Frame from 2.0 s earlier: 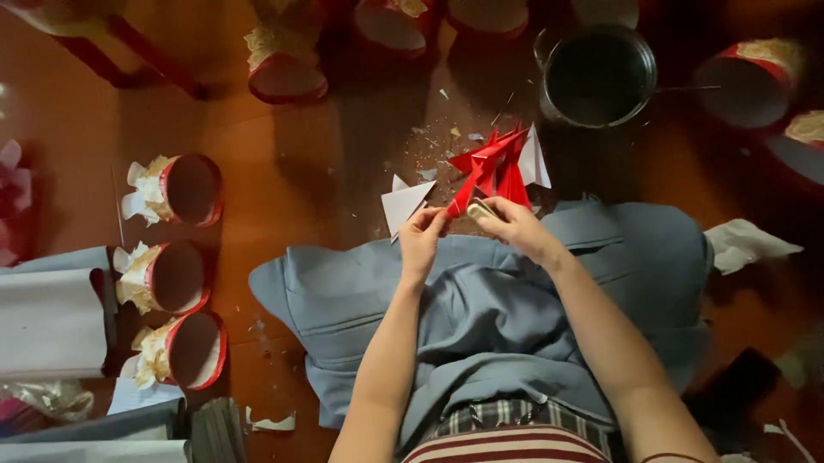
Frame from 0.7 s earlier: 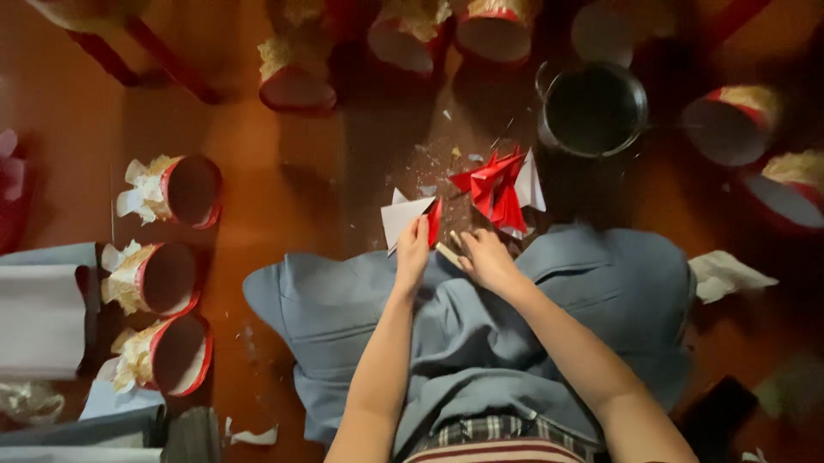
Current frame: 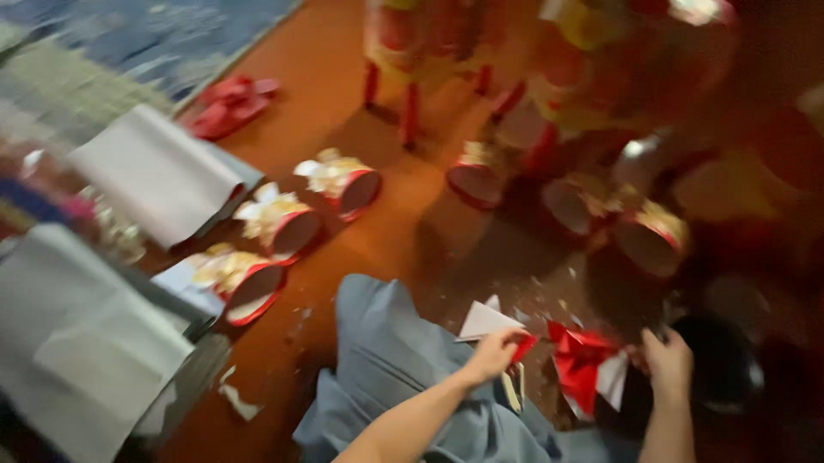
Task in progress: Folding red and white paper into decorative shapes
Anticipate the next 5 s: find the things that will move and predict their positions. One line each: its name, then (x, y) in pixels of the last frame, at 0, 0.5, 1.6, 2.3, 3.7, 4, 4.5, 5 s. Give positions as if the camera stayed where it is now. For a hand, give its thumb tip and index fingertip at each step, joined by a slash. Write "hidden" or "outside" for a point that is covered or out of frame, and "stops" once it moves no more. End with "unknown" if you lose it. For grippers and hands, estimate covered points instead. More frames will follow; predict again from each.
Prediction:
small cream and black stapler: (514, 388) (514, 388) (514, 388) (514, 388) (514, 388) (514, 388) (514, 388) (505, 368)
small folded red paper piece: (523, 346) (532, 373) (542, 364) (513, 355) (512, 361) (510, 368) (468, 288) (425, 265)
left hand: (511, 348)/(530, 336) (524, 371)/(538, 361) (528, 364)/(547, 349) (516, 366)/(531, 349) (519, 364)/(521, 366) (513, 368)/(514, 372) (469, 286)/(473, 286) (478, 312)/(489, 298)
right hand: (644, 330)/(642, 330) (548, 363)/(565, 344) (556, 365)/(559, 337) (547, 358)/(564, 339) (520, 353)/(525, 355) (539, 353)/(542, 353) (548, 352)/(546, 357) (522, 351)/(520, 351)

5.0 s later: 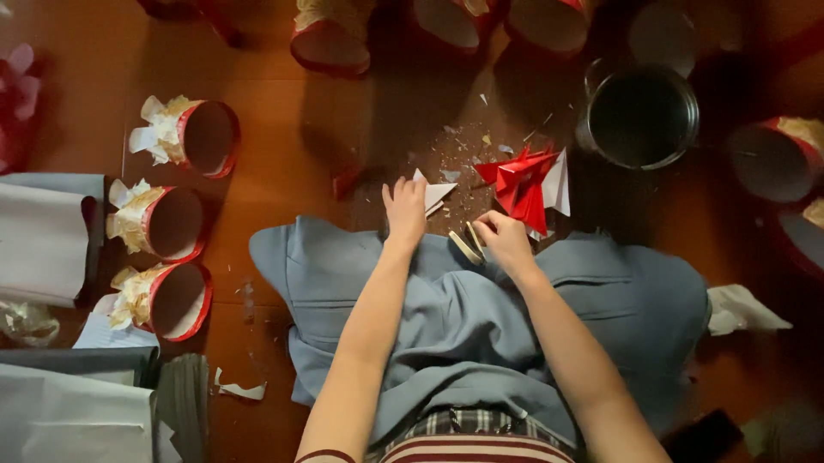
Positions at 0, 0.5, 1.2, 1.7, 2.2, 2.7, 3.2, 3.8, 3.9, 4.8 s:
small cream and black stapler: (467, 244) (460, 238) hidden hidden hidden (468, 289) stops
red and white paper triangle: (435, 195) (426, 200) (435, 244) (421, 251) (418, 264) (355, 270) (406, 358) (432, 272) (429, 274) (448, 347)
red and white paper triangle: hidden hidden hidden hidden (431, 253) (432, 220) (413, 227) stops
left hand: (420, 201)/(423, 182) (417, 209)/(410, 198) (440, 242)/(432, 232) (438, 249)/(434, 254) (407, 243)/(411, 239) (351, 251)/(357, 249) (432, 332)/(444, 297) (419, 306)/(410, 267) (411, 280)/(404, 264) (415, 332)/(420, 324)
right hand: (475, 223)/(474, 222) (464, 229)/(461, 223) (446, 268)/(450, 255) (443, 273)/(447, 267) (443, 261)/(440, 258) (451, 234)/(445, 219) (442, 318)/(437, 324) (473, 259)/(470, 247) (469, 268)/(466, 253) (493, 295)/(492, 290)

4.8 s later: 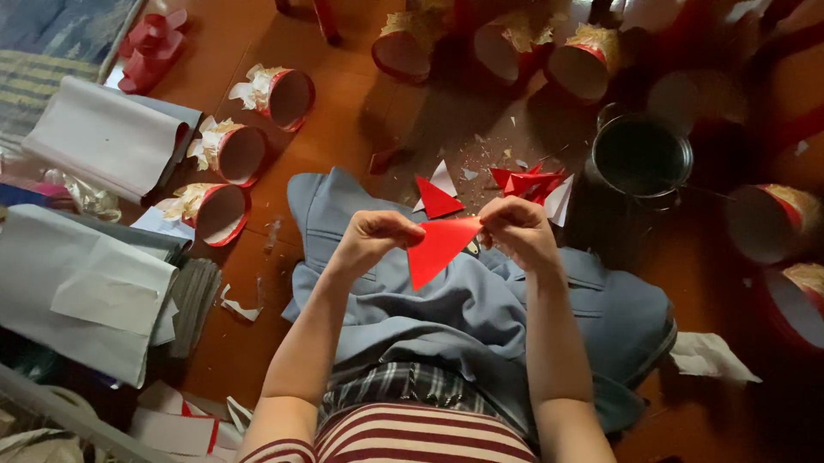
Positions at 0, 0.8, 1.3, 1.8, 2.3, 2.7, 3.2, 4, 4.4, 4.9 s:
red and white paper triangle: (436, 246) (427, 261) (427, 261) (430, 253) (438, 255) (443, 257) (448, 244) (426, 247) (429, 266) (439, 243)
left hand: (413, 241)/(419, 230) (446, 239)/(450, 238) (443, 237)/(447, 238) (440, 229)/(443, 228) (446, 223)/(451, 218) (451, 223)/(456, 222) (453, 225)/(455, 226) (419, 248)/(429, 226) (443, 248)/(462, 241) (449, 235)/(448, 247)
right hand: (485, 226)/(485, 220) (469, 238)/(458, 240) (468, 237)/(458, 241) (478, 222)/(461, 199) (446, 214)/(449, 211) (464, 207)/(466, 210) (457, 214)/(460, 215) (469, 236)/(460, 220) (469, 245)/(457, 250) (468, 220)/(452, 194)

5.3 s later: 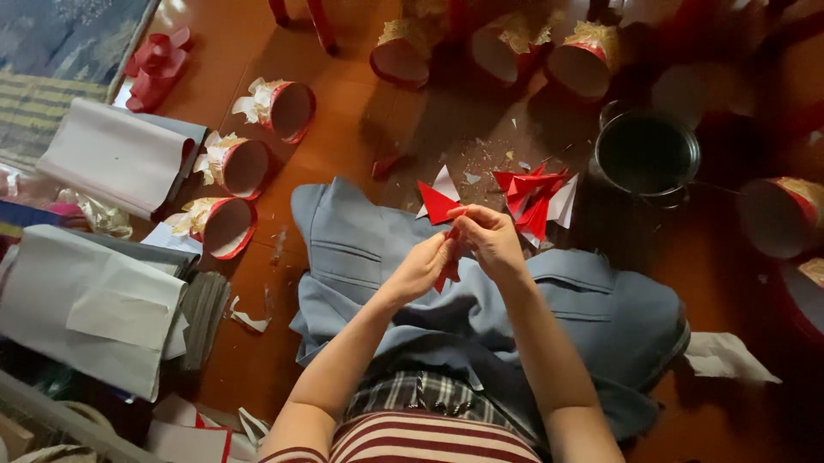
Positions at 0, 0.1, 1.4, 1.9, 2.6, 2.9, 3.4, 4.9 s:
red and white paper triangle: (448, 261) (449, 261) (454, 256) (457, 257) (431, 204) (438, 205) (457, 209) (518, 212)
left hand: (457, 244)/(457, 258) (458, 244)/(457, 259) (454, 242)/(454, 241) (440, 268)/(439, 269) (430, 201)/(433, 201) (450, 204)/(449, 204) (455, 205)/(456, 205) (442, 205)/(427, 175)
right hand: (452, 221)/(451, 218) (455, 223)/(455, 217) (461, 213)/(462, 215) (469, 209)/(472, 212) (447, 235)/(444, 208) (459, 232)/(455, 222) (473, 207)/(466, 203) (474, 217)/(473, 211)

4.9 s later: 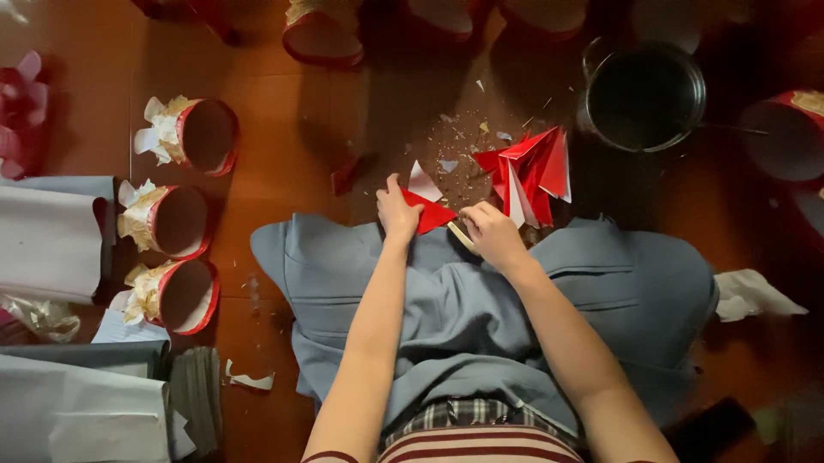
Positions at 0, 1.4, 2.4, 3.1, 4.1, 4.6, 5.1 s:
red and white paper triangle: (427, 212) (434, 271) (457, 240) (412, 330) (426, 298) (431, 290) (436, 295)
left hand: (421, 207)/(396, 177) (438, 243)/(441, 236) (398, 260)/(404, 252) (399, 346)/(421, 327) (429, 287)/(439, 292) (432, 280)/(440, 291) (434, 279)/(443, 297)
right hand: (464, 219)/(461, 213) (429, 239)/(429, 242) (490, 202)/(490, 199) (449, 290)/(444, 298) (427, 249)/(424, 242) (427, 242)/(430, 240) (434, 243)/(435, 247)

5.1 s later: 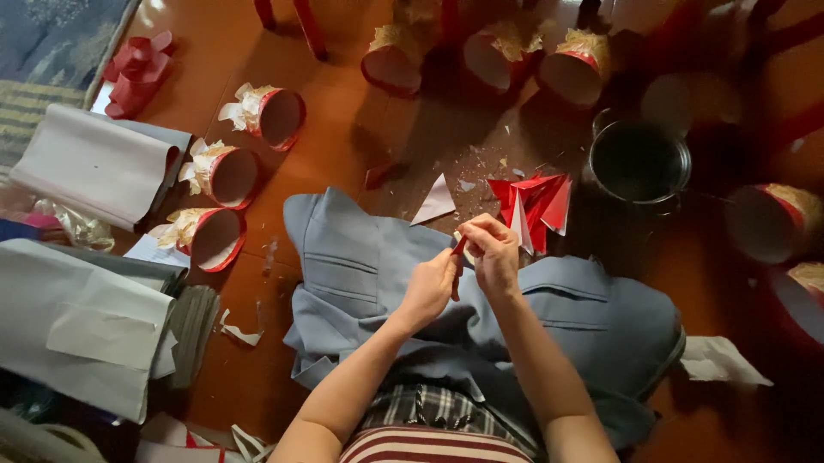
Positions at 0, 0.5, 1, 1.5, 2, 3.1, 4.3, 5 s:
red and white paper triangle: (520, 223) (520, 223) (520, 223) (520, 223) (520, 223) (530, 207) hidden hidden
red and white paper triangle: (457, 266) (452, 267) (474, 255) (458, 236) (430, 217) (484, 228) hidden hidden
white paper triangle with red inside: (435, 202) (435, 202) (435, 202) (435, 202) (435, 202) (435, 202) (474, 213) (467, 211)
left hand: (457, 256)/(461, 275) (454, 248)/(462, 250) (460, 267)/(459, 265) (450, 240)/(450, 237) (429, 218)/(432, 220) (479, 228)/(475, 226) (458, 222)/(460, 219) (437, 237)/(443, 232)
right hand: (465, 226)/(465, 229) (452, 233)/(453, 231) (485, 212)/(486, 213) (477, 215)/(473, 193) (454, 240)/(448, 231) (536, 221)/(541, 220) (496, 206)/(480, 217) (475, 209)/(473, 206)

